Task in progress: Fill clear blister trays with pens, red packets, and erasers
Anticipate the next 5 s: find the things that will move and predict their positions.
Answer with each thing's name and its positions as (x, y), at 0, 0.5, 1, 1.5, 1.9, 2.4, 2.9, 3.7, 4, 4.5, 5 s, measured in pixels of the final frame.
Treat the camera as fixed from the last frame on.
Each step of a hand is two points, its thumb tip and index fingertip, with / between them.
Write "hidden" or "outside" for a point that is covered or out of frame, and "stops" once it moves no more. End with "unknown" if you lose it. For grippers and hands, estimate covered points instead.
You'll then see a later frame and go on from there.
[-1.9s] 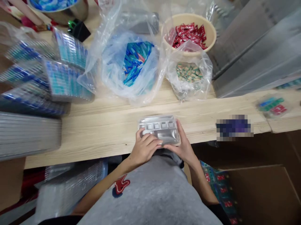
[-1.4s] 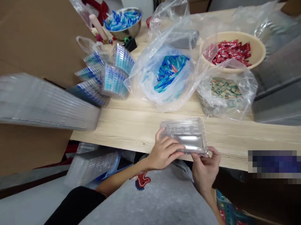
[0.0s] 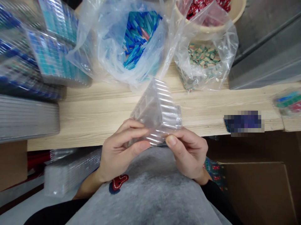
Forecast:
thin bunch of clear blister trays: (154, 114) (151, 117) (137, 128) (145, 135) (169, 129) (124, 145) (137, 142) (135, 136) (131, 139) (170, 113) (200, 116)
clear blister tray: hidden hidden hidden (86, 133) (101, 127) stops
clear blister tray: hidden hidden hidden hidden hidden hidden (100, 146) (99, 104) stops
clear blister tray: hidden hidden hidden hidden hidden hidden hidden hidden hidden (114, 122) (140, 122)
left hand: (149, 143)/(154, 132) (144, 146)/(151, 135) (140, 154)/(140, 139) (72, 170)/(84, 152) (112, 133)/(111, 127) (127, 165)/(128, 157) (99, 162)/(103, 157) (117, 143)/(123, 135) (132, 160)/(134, 153) (121, 137)/(125, 134) (146, 134)/(147, 130)
right hand: (165, 136)/(157, 140) (156, 138)/(156, 147) (142, 150)/(134, 153) (163, 142)/(160, 146) (186, 142)/(186, 144) (132, 161)/(123, 166) (152, 151)/(150, 157) (147, 151)/(139, 150) (136, 159)/(126, 164) (184, 127)/(181, 129) (210, 129)/(211, 134)

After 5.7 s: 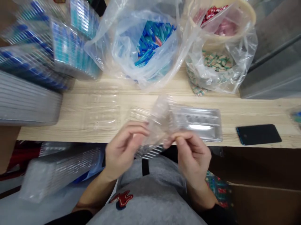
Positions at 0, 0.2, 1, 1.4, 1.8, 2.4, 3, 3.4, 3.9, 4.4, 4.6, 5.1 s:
thin bunch of clear blister trays: (160, 128) (203, 119) (192, 111) (199, 117) (199, 111) (229, 55) (154, 83) (150, 87) stops
clear blister tray: (103, 97) (103, 97) (103, 97) (103, 97) (103, 97) (103, 97) (103, 97) (104, 99) (112, 102) stops
clear blister tray: hidden (137, 95) (147, 106) stops
plastic bag of blue pens: (147, 44) (147, 44) (147, 44) (147, 44) (147, 44) (147, 44) (139, 23) (141, 32) stops
left hand: (136, 131)/(146, 130) (134, 109)/(141, 109) (178, 134)/(185, 129) (177, 135)/(186, 135) (173, 131)/(182, 130) (154, 84)/(156, 75) (136, 63)/(138, 54) (113, 111)/(112, 102) (129, 109)/(135, 105) (199, 142)/(195, 140) (204, 142)/(199, 139) (203, 140)/(204, 140)
right hand: (183, 135)/(177, 137) (226, 131)/(224, 135) (196, 131)/(196, 126) (195, 140)/(198, 134) (214, 134)/(211, 127) (226, 75)/(251, 46) (162, 84)/(168, 77) (154, 104)/(149, 90) (191, 92)/(189, 82) (202, 148)/(222, 127) (200, 142)/(222, 123) (197, 141)/(218, 122)

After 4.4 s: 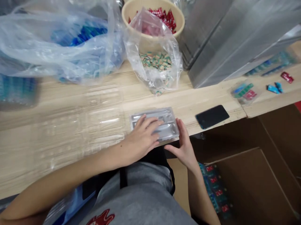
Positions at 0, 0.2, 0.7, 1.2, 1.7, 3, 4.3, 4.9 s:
thick stack of clear blister trays: (155, 125) (156, 124) (153, 124) (154, 123) (154, 123) (169, 120) (179, 107) (182, 102)
clear blister tray: hidden hidden (154, 122) (161, 105) (43, 101) (54, 102) stops
clear blister tray: hidden hidden hidden hidden hidden hidden (186, 109) (169, 146)
left hand: (159, 142)/(157, 140) (161, 141)/(159, 138) (159, 140)/(160, 139) (142, 119)/(150, 119) (42, 101)/(49, 103) (175, 135)/(171, 134) (187, 120)/(187, 119) (149, 162)/(152, 157)
right hand: (164, 146)/(178, 120) (162, 141)/(177, 117) (160, 140)/(174, 116) (173, 131)/(183, 115) (172, 122)/(171, 114) (175, 134)/(191, 113) (182, 124)/(197, 109) (187, 115)/(189, 109)

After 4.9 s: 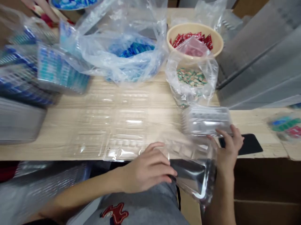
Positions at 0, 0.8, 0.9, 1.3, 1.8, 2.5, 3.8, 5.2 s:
clear blister tray: (188, 164) (165, 142) (163, 141) (154, 143) (153, 147) stops
plastic bag of erasers: (192, 77) (192, 77) (192, 77) (192, 77) (191, 77) (213, 73) stops
left hand: (170, 174)/(172, 169) (142, 109)/(139, 99) (138, 107)/(135, 98) (131, 109)/(129, 101) (182, 105)/(184, 100) (213, 133)/(207, 134) (218, 140)/(210, 137) (217, 139)/(211, 136)
right hand: (209, 135)/(213, 130) (156, 154)/(159, 139) (155, 153)/(157, 140) (152, 153)/(154, 138) (192, 137)/(197, 128) (206, 143)/(244, 139) unknown

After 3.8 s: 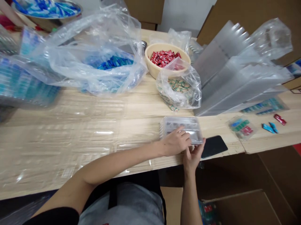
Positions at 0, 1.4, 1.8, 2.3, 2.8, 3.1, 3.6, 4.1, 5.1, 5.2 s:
thick stack of clear blister trays: (182, 131) (179, 129) (175, 127) (178, 127) (180, 130) (179, 125) (189, 125) (182, 124) (180, 146) (181, 145)
clear blister tray: hidden hidden hidden hidden (210, 129) (139, 124) (136, 134) stops
left hand: (191, 143)/(185, 142) (190, 143)/(186, 141) (195, 142)/(192, 138) (197, 145)/(191, 142) (207, 107)/(215, 110) (148, 125)/(151, 124) (183, 136)/(181, 134) (193, 138)/(190, 137) (186, 152)/(187, 141) (184, 156)/(185, 144)

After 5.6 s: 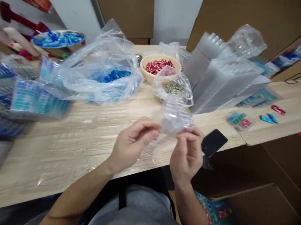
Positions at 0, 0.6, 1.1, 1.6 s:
thick stack of clear blister trays: (176, 116) (176, 121) (176, 120) (181, 120)
clear blister tray: (159, 131) (140, 114) (138, 114) (141, 110)
left hand: (154, 127)/(157, 125) (150, 115)/(151, 117) (154, 115)/(157, 111) (174, 124)/(173, 116)
right hand: (186, 135)/(181, 137) (195, 130)/(195, 134) (187, 130)/(195, 133) (188, 131)/(189, 126)

